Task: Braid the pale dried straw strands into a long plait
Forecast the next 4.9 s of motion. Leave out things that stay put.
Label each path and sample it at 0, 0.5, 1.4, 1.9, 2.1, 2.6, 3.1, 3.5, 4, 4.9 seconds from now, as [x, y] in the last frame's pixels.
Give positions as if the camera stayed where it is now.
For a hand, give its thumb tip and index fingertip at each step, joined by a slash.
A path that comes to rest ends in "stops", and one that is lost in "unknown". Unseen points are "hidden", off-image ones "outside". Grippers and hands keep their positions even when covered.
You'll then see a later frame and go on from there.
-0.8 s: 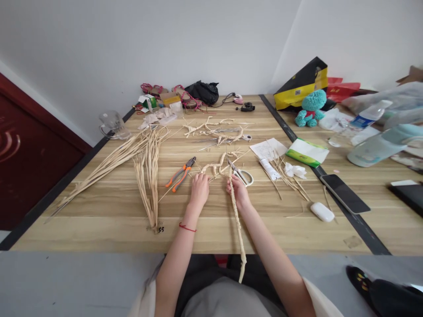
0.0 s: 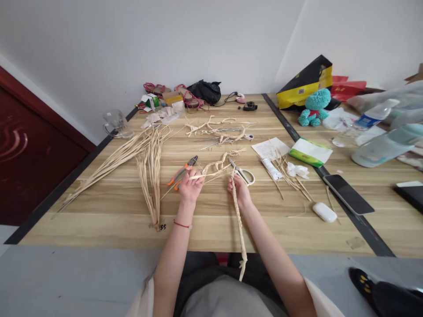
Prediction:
long braided straw plait: [237, 212] [231, 221] [245, 217] [241, 216] [238, 217] [239, 213] [237, 215] [232, 217] [233, 219] [232, 221]
loose pale straw strand: [204, 176] [224, 193] [224, 176] [226, 185] [223, 187] [223, 191] [232, 214] [229, 215] [219, 219] [211, 218]
left hand: [187, 171]/[193, 171] [224, 193]/[223, 189] [223, 182]/[223, 179] [227, 191]/[225, 190] [226, 187]/[223, 188] [226, 188]/[227, 194] [222, 181]/[222, 181] [218, 176]/[215, 179] [220, 178]/[218, 186] [219, 177]/[217, 184]
right hand: [232, 178]/[233, 176] [222, 185]/[227, 175] [231, 179]/[235, 172] [229, 179]/[233, 171] [226, 181]/[231, 172] [231, 176]/[232, 174] [229, 177]/[228, 175] [221, 182]/[219, 182] [221, 181]/[222, 187] [219, 186]/[218, 191]

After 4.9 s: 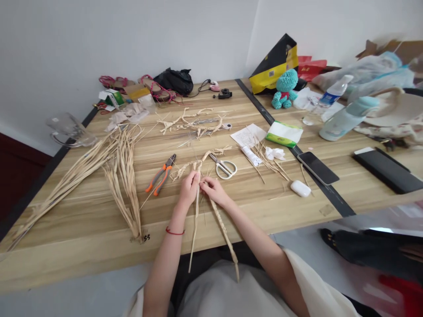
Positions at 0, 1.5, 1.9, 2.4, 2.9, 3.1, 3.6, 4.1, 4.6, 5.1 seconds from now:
long braided straw plait: [218, 217] [221, 205] [220, 208] [214, 213] stops
loose pale straw strand: [196, 218] [210, 199] [205, 204] [211, 210] [211, 211] [210, 213] [197, 209] [203, 212] [202, 212] [208, 214]
left hand: [200, 175]/[199, 182] [161, 169]/[165, 177] [192, 174]/[196, 178] [210, 183]/[209, 184] [211, 182]/[210, 183] [213, 182]/[210, 183] [211, 181]/[210, 182] [212, 184]/[211, 186] [213, 185]/[210, 187] [212, 184]/[214, 186]
right hand: [200, 185]/[201, 189] [224, 165]/[223, 171] [218, 168]/[216, 173] [208, 176]/[209, 176] [210, 176]/[211, 177] [210, 176]/[211, 178] [210, 175]/[209, 178] [209, 176]/[209, 178] [210, 175]/[210, 178] [212, 173]/[209, 176]

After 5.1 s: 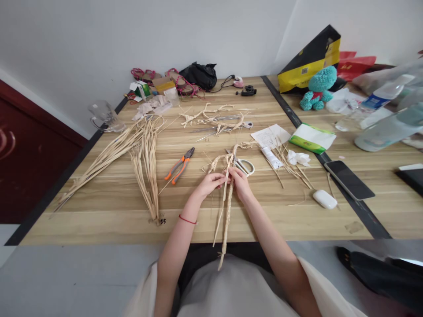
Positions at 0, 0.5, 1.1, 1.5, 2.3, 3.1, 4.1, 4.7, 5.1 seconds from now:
long braided straw plait: [229, 210] [228, 211] [226, 211] [227, 212] [215, 208] [220, 210] [225, 210] [224, 211] [221, 211]
loose pale straw strand: [221, 209] [223, 211] [223, 211] [223, 210] [208, 210] [207, 212] [196, 213] [185, 205] [185, 210]
left hand: [228, 180]/[229, 183] [229, 182]/[228, 184] [229, 182]/[225, 185] [229, 184]/[224, 186] [227, 187]/[228, 177] [223, 175]/[224, 184] [222, 177]/[227, 172] [220, 180]/[217, 188] [221, 180]/[220, 188]

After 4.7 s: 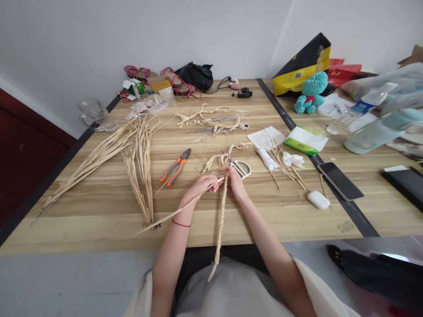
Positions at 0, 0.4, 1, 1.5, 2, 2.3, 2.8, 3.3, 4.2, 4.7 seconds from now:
long braided straw plait: [222, 213] [219, 214] [216, 214] [218, 215] [220, 216] [221, 215] [218, 213] [218, 211] [225, 213] [236, 212]
loose pale straw strand: [182, 209] [181, 214] [180, 216] [184, 215] [180, 213] [181, 216] [187, 218] [185, 224] [205, 232] [216, 231]
left hand: [218, 182]/[214, 190] [218, 182]/[218, 190] [218, 184]/[218, 190] [221, 182]/[220, 187] [221, 183]/[219, 187] [220, 183]/[218, 186] [222, 180]/[220, 183] [223, 178]/[220, 183] [223, 176]/[224, 180] [222, 175]/[219, 184]
right hand: [231, 167]/[222, 170] [226, 170]/[219, 172] [226, 170]/[218, 172] [230, 168]/[217, 170] [229, 169]/[215, 173] [226, 171]/[215, 172] [238, 167]/[214, 170] [224, 173]/[219, 167] stops

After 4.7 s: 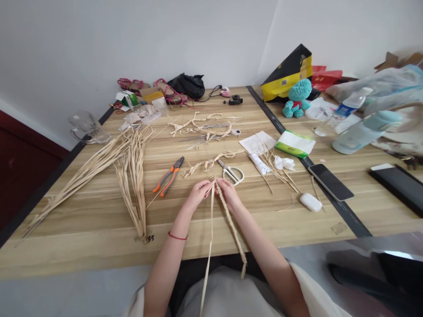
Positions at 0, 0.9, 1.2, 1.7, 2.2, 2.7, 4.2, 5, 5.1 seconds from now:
loose pale straw strand: [211, 242] [198, 241] [177, 238] [189, 242] [180, 238] [176, 230] [175, 221] [174, 226] [174, 226]
left hand: [215, 184]/[213, 192] [216, 193]/[213, 196] [194, 182]/[194, 187] [214, 187]/[216, 192] [213, 186]/[210, 193] [213, 186]/[213, 190] [214, 185]/[212, 185] stops

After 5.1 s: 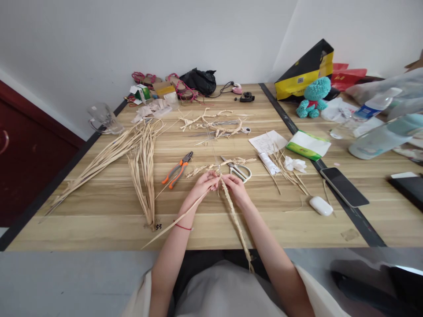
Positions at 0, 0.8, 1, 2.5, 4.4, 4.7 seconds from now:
loose pale straw strand: [182, 217] [181, 221] [182, 222] [187, 228] [186, 227] [187, 223]

